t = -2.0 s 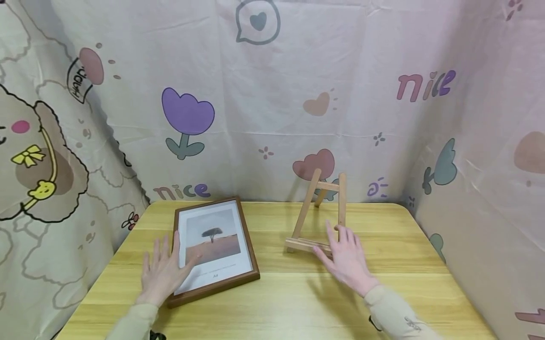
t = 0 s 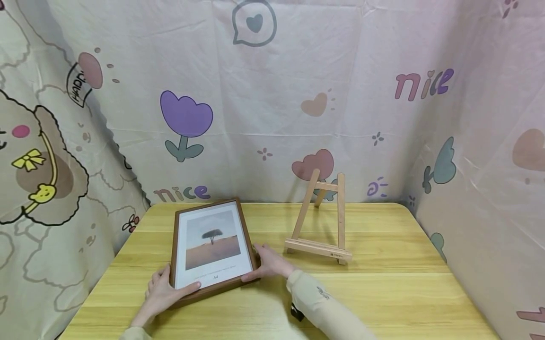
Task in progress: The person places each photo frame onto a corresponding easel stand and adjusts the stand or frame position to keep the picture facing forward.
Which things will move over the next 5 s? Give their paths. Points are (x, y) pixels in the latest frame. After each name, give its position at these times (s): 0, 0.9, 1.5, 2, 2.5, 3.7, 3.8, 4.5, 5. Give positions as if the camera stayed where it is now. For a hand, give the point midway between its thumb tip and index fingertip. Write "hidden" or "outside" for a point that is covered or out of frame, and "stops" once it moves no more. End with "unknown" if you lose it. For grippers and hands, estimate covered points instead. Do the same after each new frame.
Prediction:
brown wooden photo frame with tree picture: (213, 248) (213, 249) (213, 248) (213, 246) (212, 243) (213, 238) (212, 237) (212, 230) (215, 225)
right hand: (241, 264) (239, 265) (241, 266) (242, 265) (240, 265) (239, 264) (239, 263) (243, 256) (249, 253)

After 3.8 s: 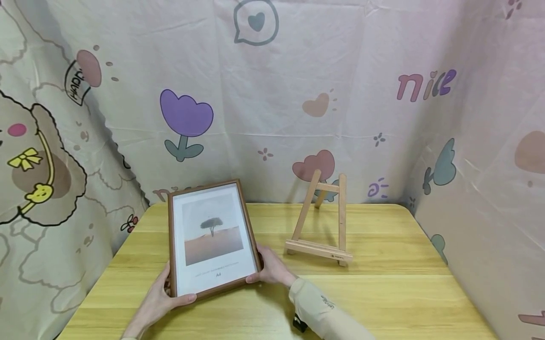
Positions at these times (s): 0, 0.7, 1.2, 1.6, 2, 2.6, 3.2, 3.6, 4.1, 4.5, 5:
brown wooden photo frame with tree picture: (212, 238) (212, 231) (214, 226) (218, 222) (222, 220) (231, 215) (244, 211) (251, 207) (261, 204) (271, 201) (284, 198)
left hand: (176, 278) (171, 277) (175, 272) (179, 268) (183, 265) (193, 261) (204, 256) (211, 252) (223, 246) (231, 242) (245, 237)
right hand: (239, 264) (243, 257) (249, 255) (253, 253) (257, 251) (267, 251) (279, 250) (286, 248) (296, 247) (305, 245) (317, 244)

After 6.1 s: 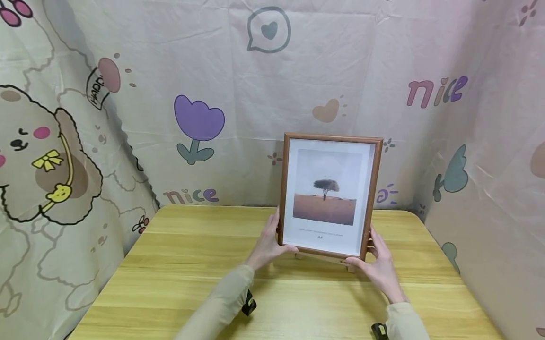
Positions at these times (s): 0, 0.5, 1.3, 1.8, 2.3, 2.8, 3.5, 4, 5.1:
brown wooden photo frame with tree picture: (327, 196) (335, 197) (338, 200) (337, 199) (337, 199) (337, 199) (337, 200) (337, 200) (327, 199)

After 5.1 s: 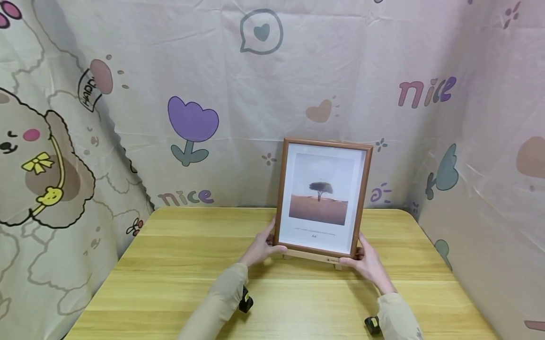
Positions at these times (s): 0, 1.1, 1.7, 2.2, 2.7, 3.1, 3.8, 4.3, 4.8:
brown wooden photo frame with tree picture: (321, 198) (312, 197) (307, 197) (302, 197) (298, 197) (294, 197) (291, 197) stops
small light wooden easel stand: (313, 257) (306, 257) (301, 257) (297, 257) (294, 257) (291, 256) stops
left hand: (276, 233) (268, 235) (263, 235) (259, 236) (255, 237) (252, 238) (249, 238) stops
right hand: (344, 246) (339, 246) (334, 245) (330, 244) (324, 241) (321, 241) (318, 241) stops

